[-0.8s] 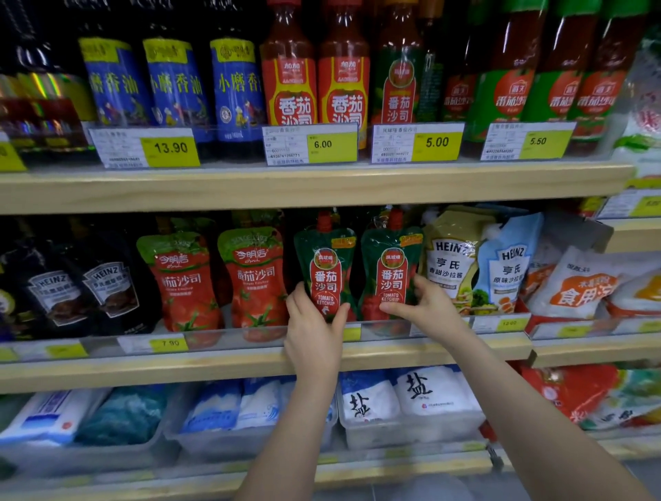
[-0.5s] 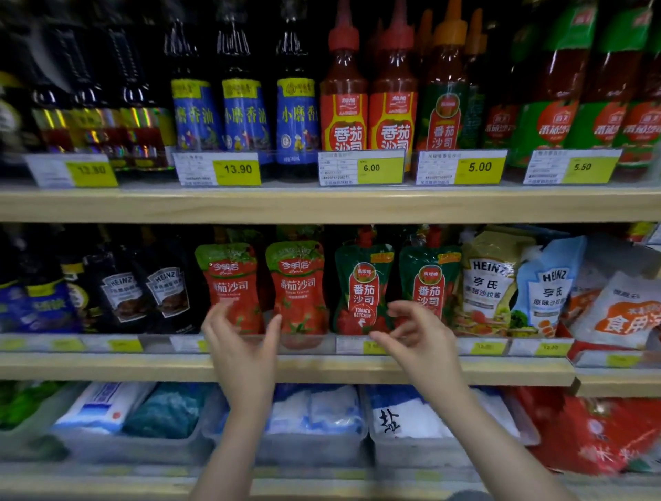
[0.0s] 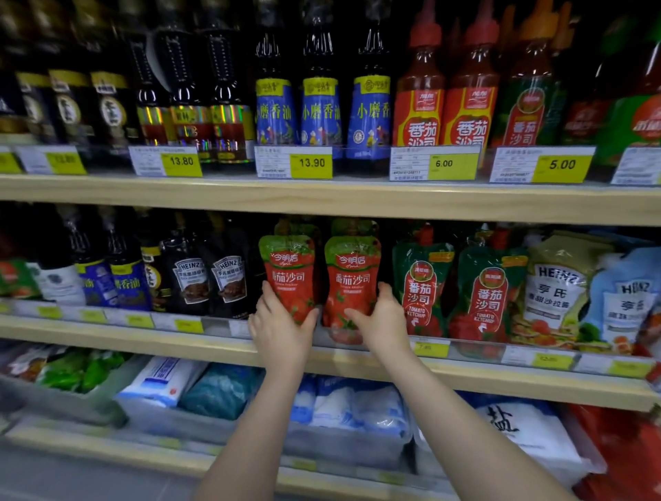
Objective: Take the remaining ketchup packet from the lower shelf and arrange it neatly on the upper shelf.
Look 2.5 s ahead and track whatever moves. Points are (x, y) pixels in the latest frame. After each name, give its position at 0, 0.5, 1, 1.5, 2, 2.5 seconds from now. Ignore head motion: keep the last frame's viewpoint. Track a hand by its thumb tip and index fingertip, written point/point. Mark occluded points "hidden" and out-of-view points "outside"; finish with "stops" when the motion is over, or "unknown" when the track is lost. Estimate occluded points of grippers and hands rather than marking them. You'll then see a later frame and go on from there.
left hand: (315, 308)/(264, 283) (311, 305)/(265, 282) (398, 315)/(351, 282) (434, 312)/(386, 280) stops
right hand: (345, 307)/(370, 283) (345, 302)/(362, 289) (412, 320)/(434, 301) (466, 311)/(502, 293) (471, 316)/(497, 293) (471, 317)/(502, 293)

